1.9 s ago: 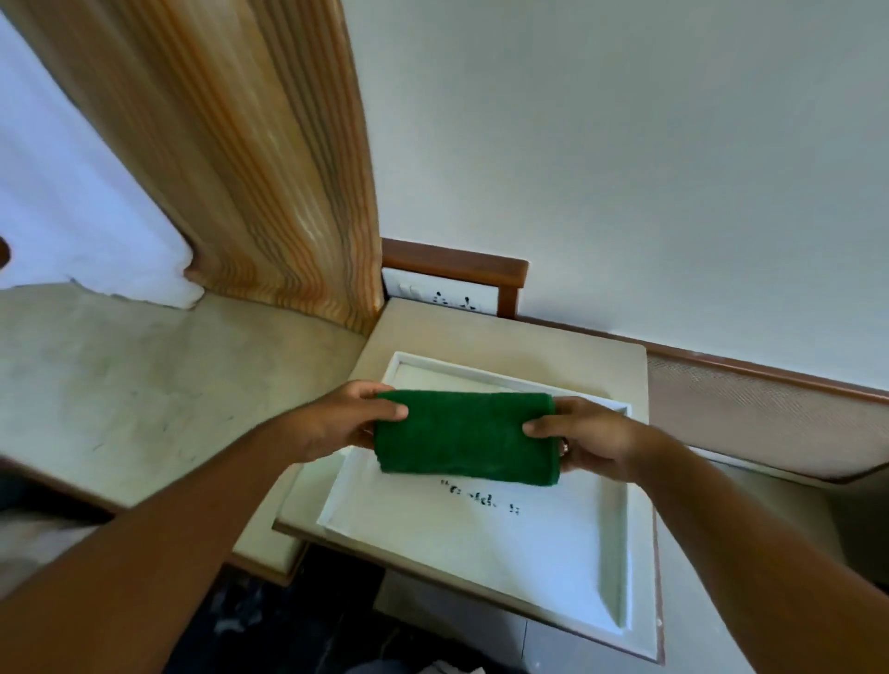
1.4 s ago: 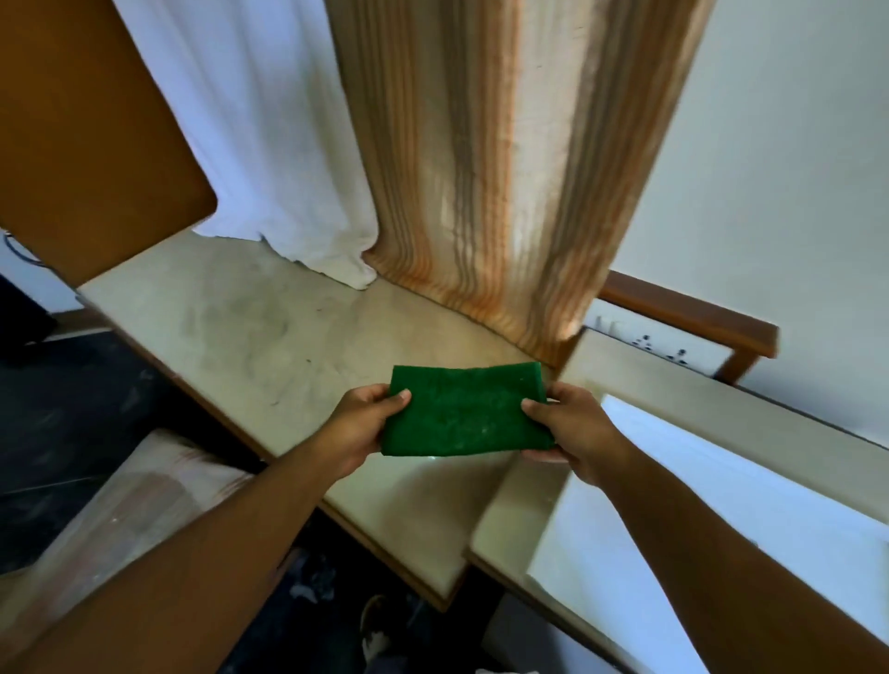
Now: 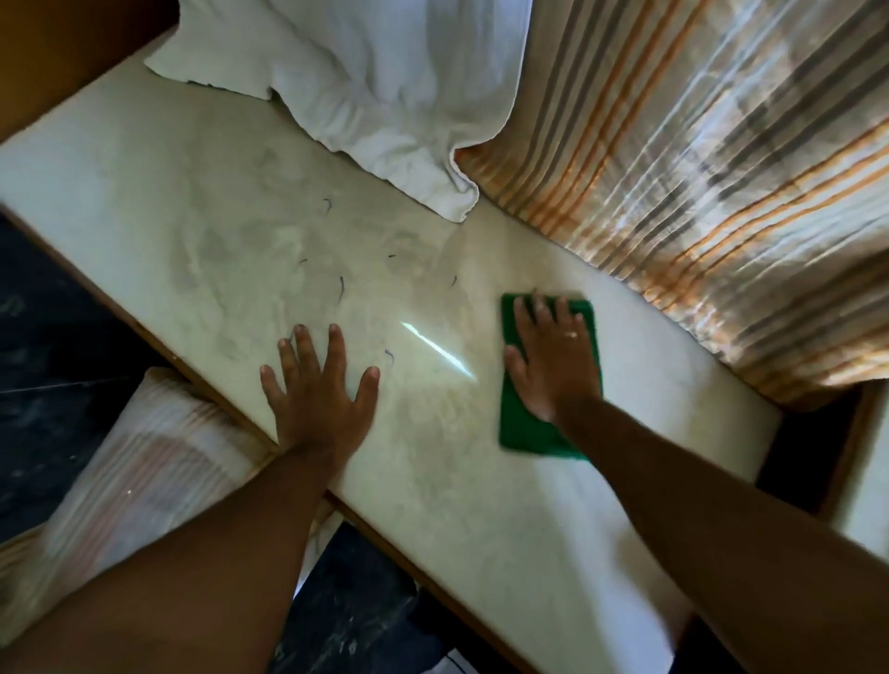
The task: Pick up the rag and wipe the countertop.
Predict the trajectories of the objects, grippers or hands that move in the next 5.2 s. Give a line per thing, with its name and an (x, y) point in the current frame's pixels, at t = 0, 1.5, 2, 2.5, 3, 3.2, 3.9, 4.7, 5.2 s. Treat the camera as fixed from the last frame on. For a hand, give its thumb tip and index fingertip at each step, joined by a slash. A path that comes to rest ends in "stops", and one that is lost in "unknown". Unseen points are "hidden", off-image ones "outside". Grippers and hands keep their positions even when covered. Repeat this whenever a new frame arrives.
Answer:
green rag: (549, 375) (417, 479) (293, 403) (338, 337) (325, 295) (363, 227) (369, 339) (330, 402) (511, 368)
left hand: (369, 369)/(329, 329) (229, 252)/(198, 221) (228, 252)/(200, 223) (228, 251)/(198, 221) (193, 240)/(164, 209) stops
right hand: (509, 346)/(521, 301) (372, 481)/(363, 434) (236, 414)/(238, 359) (293, 333)/(280, 294) (277, 293)/(263, 261) (325, 205)/(322, 170) (326, 329)/(321, 294) (270, 388)/(286, 348) (461, 333)/(485, 307)

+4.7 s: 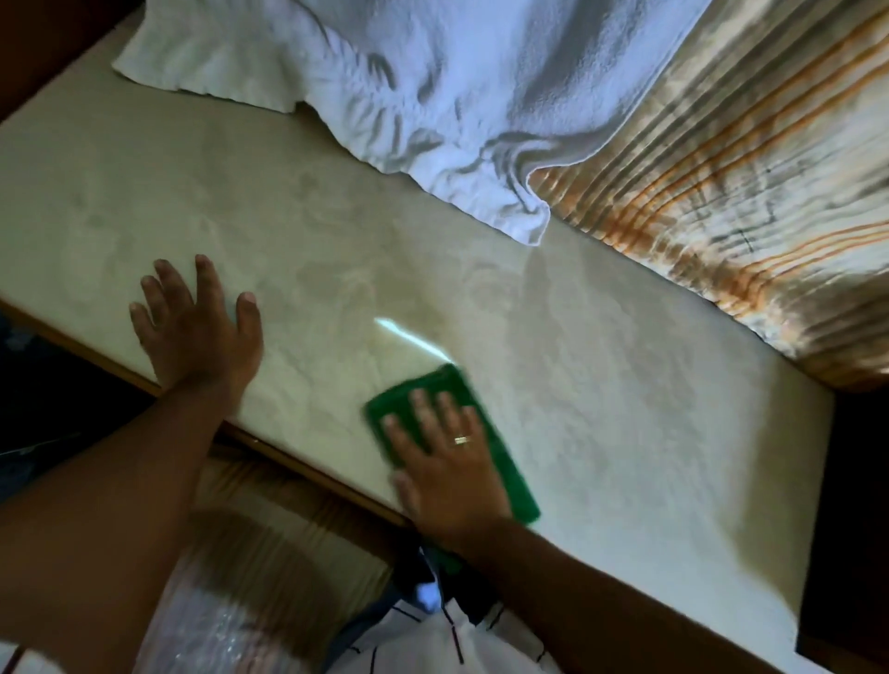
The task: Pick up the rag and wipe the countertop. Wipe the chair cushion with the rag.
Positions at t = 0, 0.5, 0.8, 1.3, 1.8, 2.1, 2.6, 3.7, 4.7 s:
green rag: (451, 461) (617, 394) (347, 239) (684, 375) (468, 453) (477, 446) (351, 576) (237, 581) (158, 523)
left hand: (244, 300)/(194, 265) (246, 299)/(197, 262) (234, 298)/(189, 265) (238, 301)/(192, 267) (368, 388)/(342, 382) (448, 417)/(411, 408) (234, 670)/(267, 604) outside/(71, 664) (67, 658)/(46, 641)
right hand: (394, 462)/(391, 411) (571, 367)/(577, 334) (297, 232)/(283, 192) (657, 339)/(680, 314) (519, 456)/(531, 415) (523, 497)/(554, 474) (436, 539)/(388, 534) (280, 602)/(274, 535) (122, 541)/(97, 512)

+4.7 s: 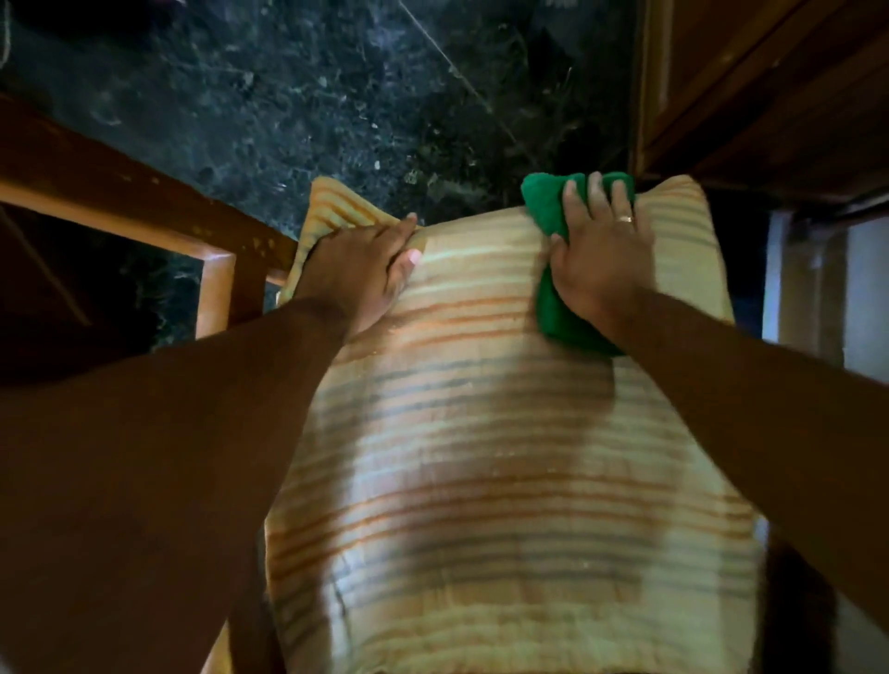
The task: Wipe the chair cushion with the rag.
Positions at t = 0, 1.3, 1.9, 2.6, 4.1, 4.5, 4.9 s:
green rag: (581, 264) (382, 345) (444, 427) (573, 581) (526, 405) (494, 430) (379, 624)
left hand: (413, 250)/(410, 211) (399, 479)/(352, 427) (401, 482)/(353, 427) (399, 485)/(355, 424) (431, 321)/(433, 260) (421, 320)/(428, 261) (421, 320)/(428, 262)
right hand: (561, 233)/(584, 180) (339, 354)/(321, 303) (395, 425)/(386, 369) (526, 584)/(518, 515) (478, 395)/(492, 335) (478, 419)/(472, 366) (338, 629)/(314, 586)

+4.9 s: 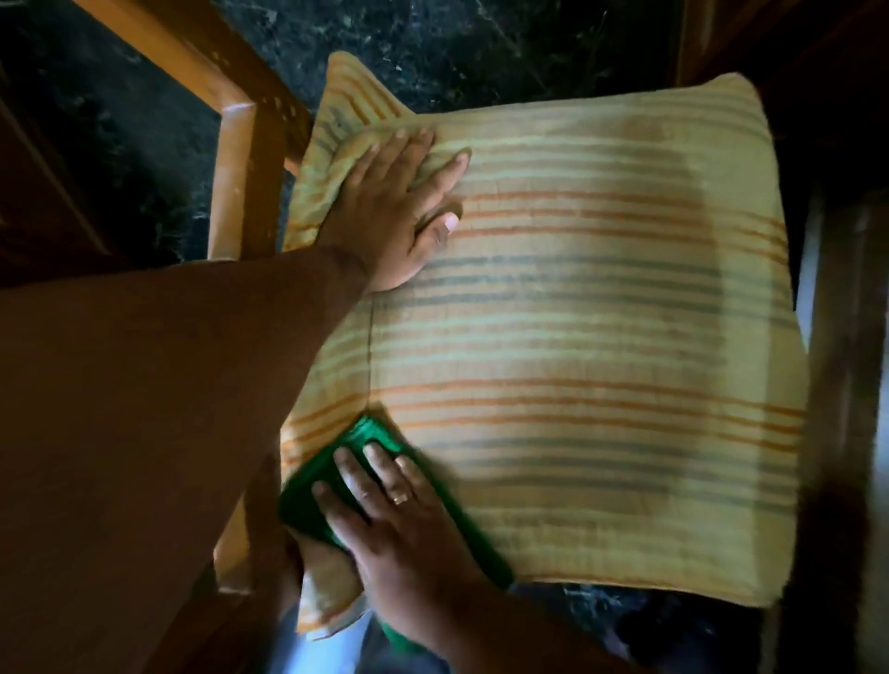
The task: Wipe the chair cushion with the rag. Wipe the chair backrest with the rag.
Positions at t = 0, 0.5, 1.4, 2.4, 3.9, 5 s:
green rag: (392, 528) (623, 454) (578, 475) hidden hidden hidden
left hand: (447, 217)/(456, 156) (468, 348)/(453, 274) (452, 335)/(427, 269) unknown
right hand: (350, 527)/(327, 484) (588, 434)/(590, 377) (541, 482)/(514, 419) unknown

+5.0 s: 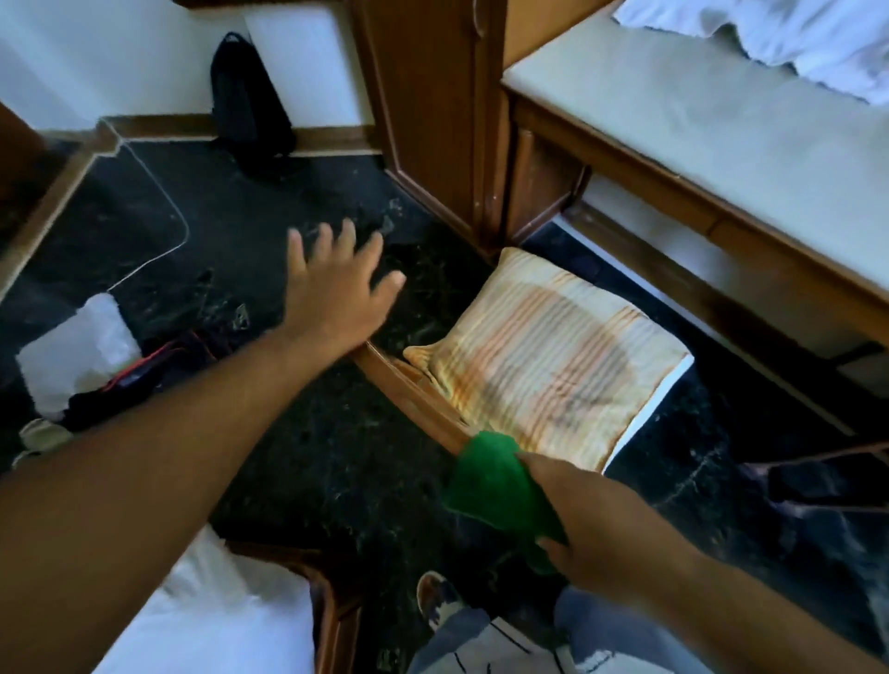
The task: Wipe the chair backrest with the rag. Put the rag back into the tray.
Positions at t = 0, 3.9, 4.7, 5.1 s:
green rag: (503, 493) (368, 389) outside outside
left hand: (395, 275)/(374, 234) (433, 384)/(438, 387) outside outside
right hand: (533, 527)/(506, 453) (492, 377)/(500, 375) outside outside

